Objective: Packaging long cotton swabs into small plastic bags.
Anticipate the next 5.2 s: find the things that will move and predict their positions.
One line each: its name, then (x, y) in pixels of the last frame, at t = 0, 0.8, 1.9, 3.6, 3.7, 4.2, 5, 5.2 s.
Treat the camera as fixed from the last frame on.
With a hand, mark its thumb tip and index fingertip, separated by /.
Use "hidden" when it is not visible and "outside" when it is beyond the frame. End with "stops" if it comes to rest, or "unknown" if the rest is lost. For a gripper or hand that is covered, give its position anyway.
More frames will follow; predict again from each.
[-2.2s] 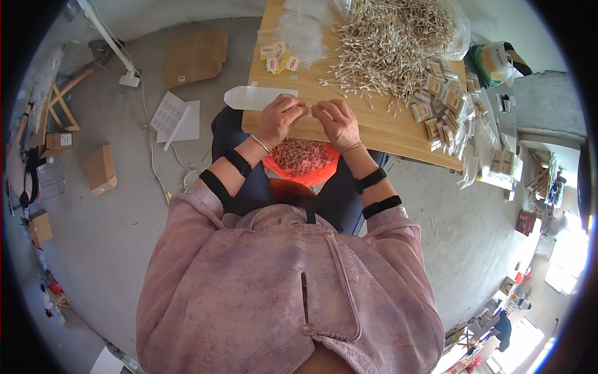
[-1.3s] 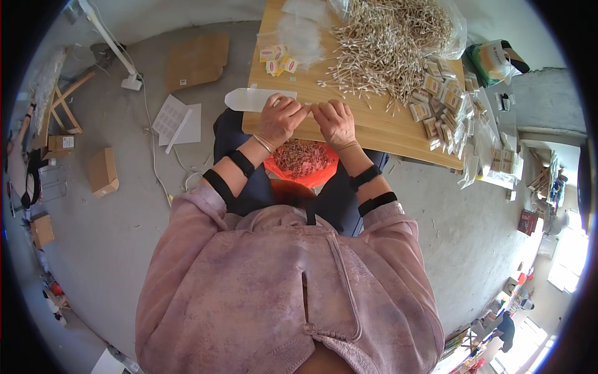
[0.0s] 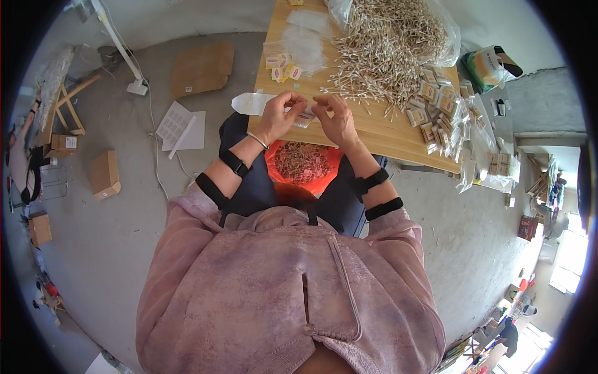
left hand: (305, 107)/(303, 102) (307, 103)/(307, 102) (305, 99)/(304, 96) (302, 99)/(303, 97) (301, 98)/(303, 97) (314, 115)/(312, 102) (314, 122)/(312, 112) (314, 120)/(311, 111)
right hand: (315, 110)/(316, 105) (312, 105)/(318, 103) (321, 101)/(323, 95) (325, 106)/(328, 102) (325, 105)/(327, 101) (318, 113)/(318, 105) (318, 119)/(320, 114) (317, 119)/(320, 114)

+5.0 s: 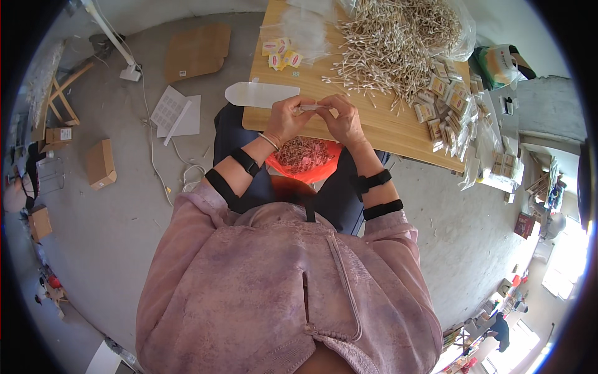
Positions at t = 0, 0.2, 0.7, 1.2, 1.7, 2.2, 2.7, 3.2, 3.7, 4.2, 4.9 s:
left hand: (314, 113)/(312, 103) (314, 111)/(312, 101) (315, 112)/(313, 102) (315, 113)/(315, 107) (313, 107)/(314, 108) (309, 108)/(313, 108) (312, 112)/(315, 102) (312, 109)/(312, 101) (306, 105)/(310, 100) (302, 106)/(310, 99) (301, 108)/(310, 101)

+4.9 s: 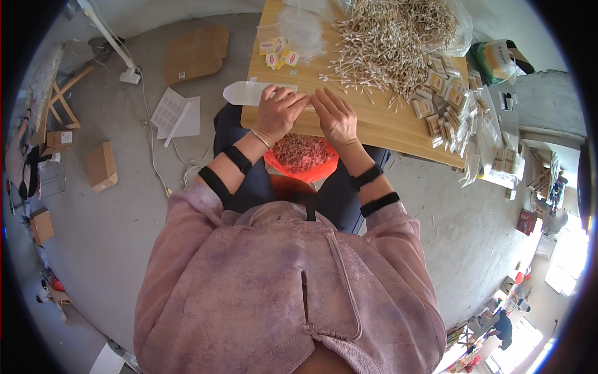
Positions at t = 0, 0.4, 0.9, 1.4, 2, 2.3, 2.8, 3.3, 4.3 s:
small clear plastic bag of cotton swabs: (309, 105) (311, 105) (321, 114) (321, 136) (323, 150) (320, 148) (325, 148) (323, 140) (332, 110)
left hand: (300, 107)/(308, 100) (302, 109)/(307, 101) (301, 127)/(319, 98) (327, 162)/(334, 145) (334, 177)/(341, 161) (334, 176)/(340, 161) (331, 178)/(339, 156) (324, 177)/(330, 155) (350, 141)/(318, 86)
right hand: (320, 111)/(315, 97) (320, 114)/(316, 99) (330, 99)/(324, 101) (316, 125)/(306, 124) (318, 136)/(309, 129) (316, 134)/(305, 126) (321, 126)/(310, 123) (324, 125)/(313, 125) (342, 106)/(332, 103)

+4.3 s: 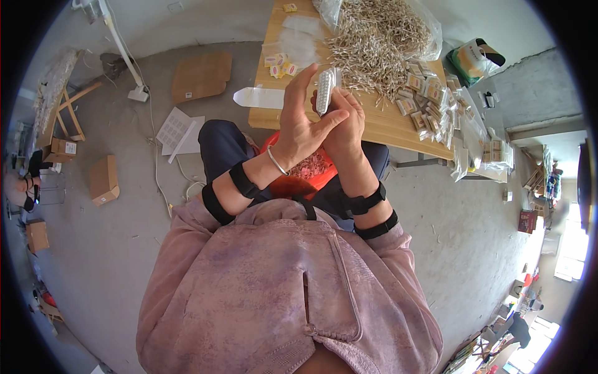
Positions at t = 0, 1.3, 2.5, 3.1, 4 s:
small clear plastic bag of cotton swabs: (326, 92) (322, 100) (327, 106) (326, 125) (352, 129)
left hand: (343, 112)/(314, 67) (300, 92)/(311, 82) (309, 87)/(319, 96) (331, 146)/(335, 126) (360, 135)/(361, 122)
right hand: (335, 92)/(326, 91) (345, 87)/(338, 88) (338, 83)/(329, 88) (326, 96)/(306, 97) (346, 99)/(335, 112)

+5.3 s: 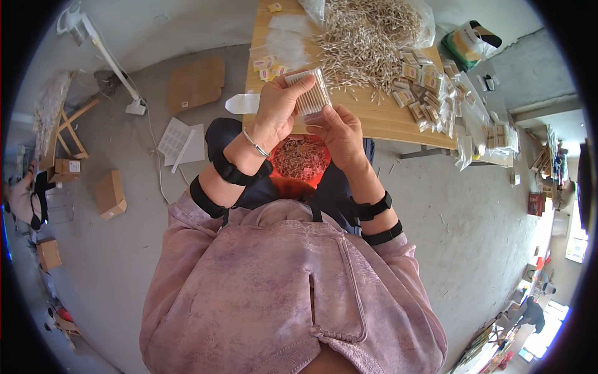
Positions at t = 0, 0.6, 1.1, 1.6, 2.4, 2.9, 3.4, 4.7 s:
small clear plastic bag of cotton swabs: (310, 93) (314, 100) (310, 95) (307, 93) (322, 114) (325, 125) (324, 129) (325, 102)
left hand: (313, 78)/(314, 76) (294, 65)/(308, 78) (316, 74)/(314, 74) (315, 76)/(311, 75) (340, 119)/(337, 101) (343, 133)/(345, 111) (336, 145)/(343, 127) (345, 109)/(327, 69)
right hand: (327, 106)/(319, 109) (334, 105)/(328, 111) (328, 104)/(318, 107) (328, 104)/(317, 107) (333, 119)/(324, 104) (336, 107)/(328, 82) (343, 98)/(329, 93) (326, 101)/(317, 94)

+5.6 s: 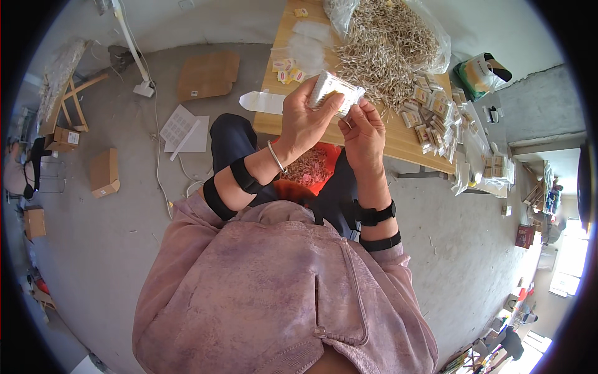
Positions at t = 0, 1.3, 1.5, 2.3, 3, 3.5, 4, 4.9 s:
small clear plastic bag of cotton swabs: (336, 95) (320, 97) (320, 98) (326, 98) (330, 102) (334, 112) (329, 103) (336, 110)
left hand: (342, 97)/(335, 78) (312, 87)/(314, 81) (313, 89)/(316, 84) (326, 92)/(325, 84) (351, 105)/(351, 84) (354, 112)/(356, 91) (351, 106)/(351, 84) (355, 109)/(358, 90)
right hand: (356, 108)/(358, 101) (345, 110)/(340, 113) (344, 111)/(340, 113) (342, 106)/(337, 103) (344, 113)/(339, 107) (344, 123)/(334, 107) (336, 123)/(331, 110) (336, 128)/(328, 112)

